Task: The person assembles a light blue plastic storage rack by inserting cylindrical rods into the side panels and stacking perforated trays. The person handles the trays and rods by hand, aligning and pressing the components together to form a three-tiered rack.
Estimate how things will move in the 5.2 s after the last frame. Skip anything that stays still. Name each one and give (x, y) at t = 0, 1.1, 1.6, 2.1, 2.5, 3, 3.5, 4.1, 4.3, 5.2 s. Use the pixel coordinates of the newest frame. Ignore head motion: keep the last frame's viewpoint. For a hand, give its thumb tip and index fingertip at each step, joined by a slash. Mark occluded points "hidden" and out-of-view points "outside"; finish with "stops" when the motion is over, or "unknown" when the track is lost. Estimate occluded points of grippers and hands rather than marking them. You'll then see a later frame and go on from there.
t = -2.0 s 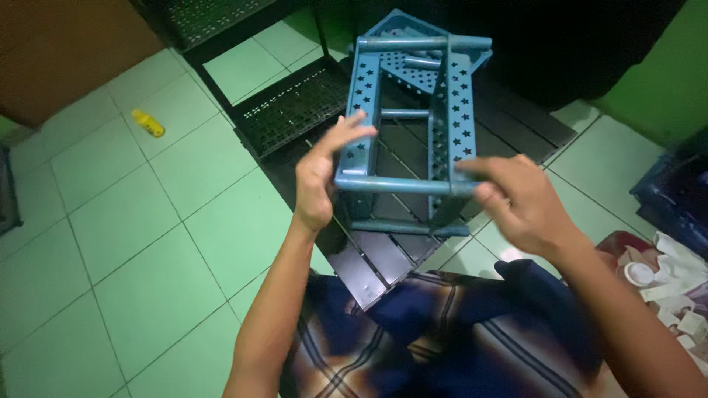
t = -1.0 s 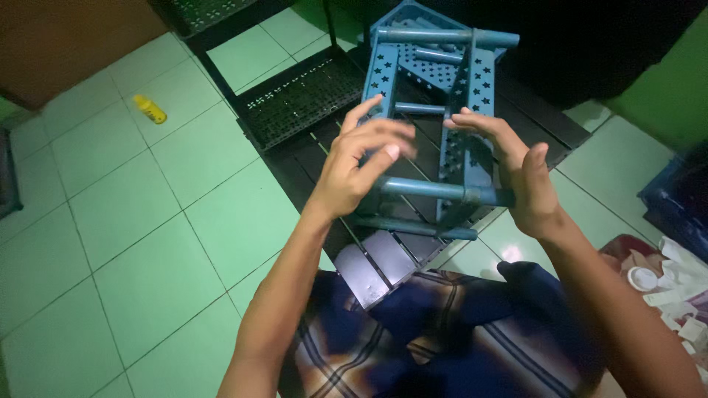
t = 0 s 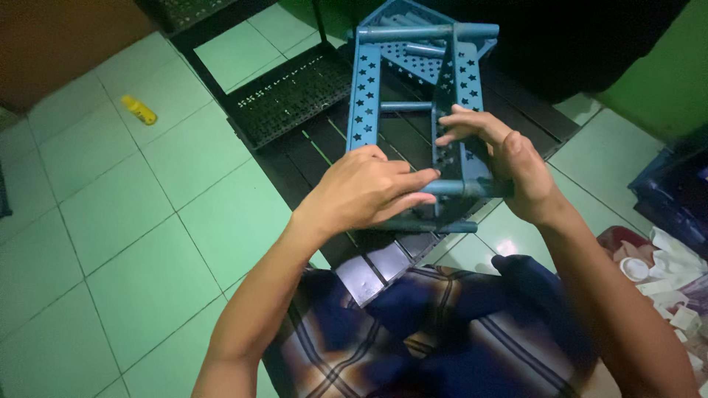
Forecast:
light blue two-tier plastic rack: (416, 124) (416, 125) (419, 122) (418, 134) (431, 136) (428, 133) (430, 135) (432, 130) (431, 132) (418, 137)
left hand: (428, 204)/(434, 178) (382, 171)/(402, 180) (395, 169)/(401, 174) (358, 32)/(356, 24) (379, 19)/(380, 33) (384, 2)/(397, 28) outside/(406, 18) outside/(414, 17) outside/(414, 23) (366, 192)/(367, 158)
right hand: (516, 138)/(444, 124) (540, 137)/(436, 128) (512, 143)/(429, 124) (514, 9)/(504, 8) (474, 3)/(473, 23) outside/(456, 19) outside outside/(456, 10) outside/(457, 14) (463, 244)/(480, 183)

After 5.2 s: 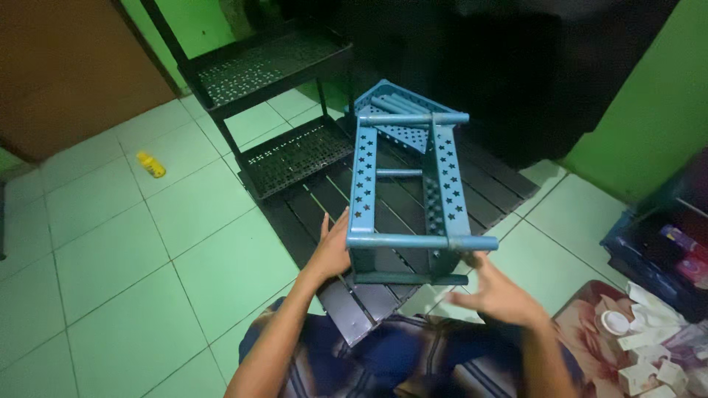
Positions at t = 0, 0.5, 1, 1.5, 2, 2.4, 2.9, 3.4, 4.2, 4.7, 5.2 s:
light blue two-tier plastic rack: (407, 197) (431, 193) (465, 186) (432, 190) (446, 179) (456, 182) (414, 206) (407, 187) (410, 183) (410, 181) (405, 184)
left hand: (362, 245)/(363, 214) (352, 223)/(355, 208) (330, 227)/(343, 195) (334, 230)/(356, 224) (351, 226)/(368, 232) (386, 243)/(403, 247) (399, 267)/(412, 263) (373, 268)/(358, 243) (396, 236)/(395, 213) (401, 239)/(400, 211) (334, 173)/(383, 166)
right hand: (449, 292)/(461, 238) (461, 261)/(474, 244) (537, 242)/(503, 244) (499, 214)/(471, 227) (547, 201)/(488, 206) (560, 197)/(501, 200) (467, 193)/(468, 189) (475, 176)/(474, 171) (434, 247)/(433, 217) (439, 247)/(436, 219) (510, 195)/(429, 177)

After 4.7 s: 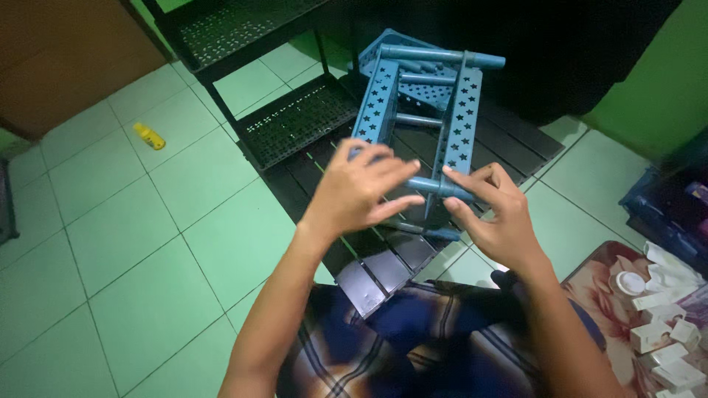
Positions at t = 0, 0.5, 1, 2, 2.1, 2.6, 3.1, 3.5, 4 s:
light blue two-tier plastic rack: (420, 133) (415, 135) (415, 140) (422, 155) (422, 155) (432, 153) stops
left hand: (411, 196)/(410, 165) (335, 123)/(390, 115) (356, 129)/(402, 126) (333, 101)/(350, 86) (348, 81)/(348, 68) (392, 64)/(398, 62) (405, 78)/(403, 71) (406, 74)/(403, 68) (382, 52)/(397, 62)
right hand: (452, 204)/(449, 173) (539, 139)/(443, 125) (542, 142)/(448, 104) (574, 82)/(524, 83) (534, 66)/(521, 65) (479, 34)/(462, 50) (452, 50)/(456, 68) (453, 50)/(456, 69) (471, 39)/(463, 55)

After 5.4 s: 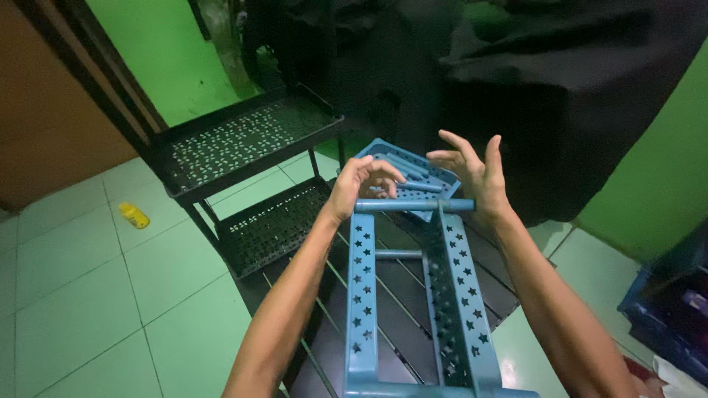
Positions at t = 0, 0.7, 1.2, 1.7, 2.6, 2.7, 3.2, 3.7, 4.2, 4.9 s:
light blue two-tier plastic rack: (418, 298) (420, 310) (424, 305) (430, 246) (402, 270) (403, 269) (406, 303) (405, 299) (400, 293) (408, 302)
left hand: (368, 153)/(401, 181) (321, 188)/(346, 191) (322, 238)/(336, 241) (294, 273)/(335, 265) (297, 251)/(321, 243) (298, 248)/(320, 242) (302, 281)/(295, 234) (301, 290)/(304, 235) (296, 274)/(285, 224) (296, 335)/(315, 317)
right hand: (499, 138)/(440, 134) (465, 197)/(473, 215) (449, 288)/(472, 259) (481, 289)/(459, 284) (416, 365)/(415, 366) (428, 368)/(422, 372) (540, 242)/(518, 249) (466, 219)/(457, 202) (468, 214)/(467, 202) (537, 310)/(490, 313)

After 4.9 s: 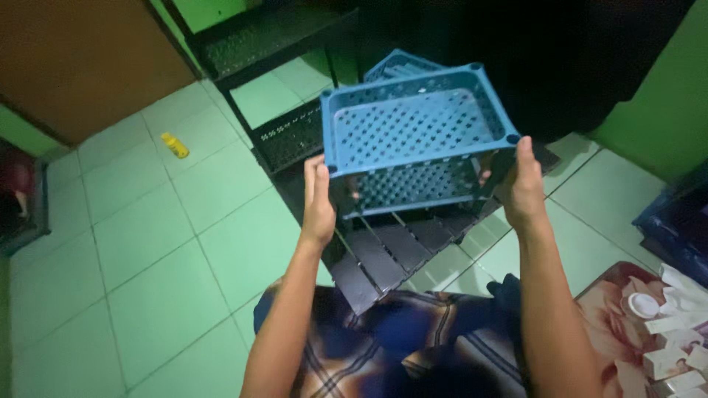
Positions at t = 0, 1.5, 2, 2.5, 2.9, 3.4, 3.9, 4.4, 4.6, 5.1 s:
light blue two-tier plastic rack: (416, 142) (419, 137) (421, 141) (566, 101) (597, 86) (627, 80) (658, 84) (535, 76) (506, 73) (476, 69)
light blue perforated tray: (403, 67) (403, 67) (403, 67) (403, 67) (419, 74) (428, 75) (451, 120) (403, 178) (393, 183) (388, 183)
left hand: (322, 166)/(337, 159) (343, 186)/(350, 176) (356, 199)/(345, 186) (379, 163)/(383, 156) (423, 106)/(420, 121) (430, 106)/(422, 101) (420, 159)/(415, 163) (377, 224)/(369, 223) (373, 232)/(364, 231) (357, 195)/(339, 196)
right hand: (529, 137)/(489, 155) (534, 154)/(495, 173) (484, 174)/(474, 171) (586, 171)/(575, 168) (603, 171)/(596, 164) (623, 174)/(619, 161) (639, 177)/(637, 170) (537, 155)/(535, 149) (508, 141)/(508, 144) (477, 129)/(478, 134)

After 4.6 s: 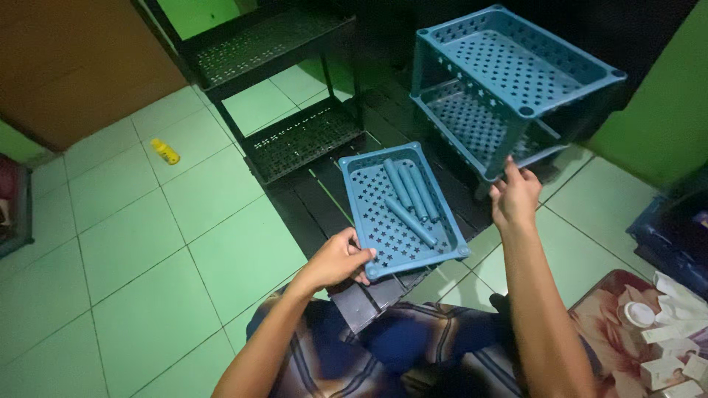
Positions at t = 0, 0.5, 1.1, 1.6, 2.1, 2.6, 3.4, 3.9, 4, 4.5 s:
light blue two-tier plastic rack: (509, 91) (478, 86) (455, 80) (447, 79) stops
light blue plastic rod: (410, 222) (410, 222) (410, 222) (410, 222) (396, 211) (408, 195) (397, 175) (451, 58) (447, 62) (425, 67)
left hand: (375, 252)/(365, 250) (358, 214)/(339, 214) (355, 193)/(342, 188) (354, 192)/(342, 188) (353, 192)/(340, 187) (357, 179)/(347, 167) (367, 177)/(363, 166) (366, 179)/(364, 170) (366, 181)/(365, 172) (366, 181)/(367, 175)
right hand: (510, 158)/(509, 161) (478, 146)/(479, 150) (460, 140)/(461, 145) (485, 143)/(493, 147) (392, 221)/(409, 199) (409, 213)/(420, 202) (420, 189)/(418, 173) (466, 59)/(477, 51) (460, 66)/(472, 58) (422, 132)/(421, 131)

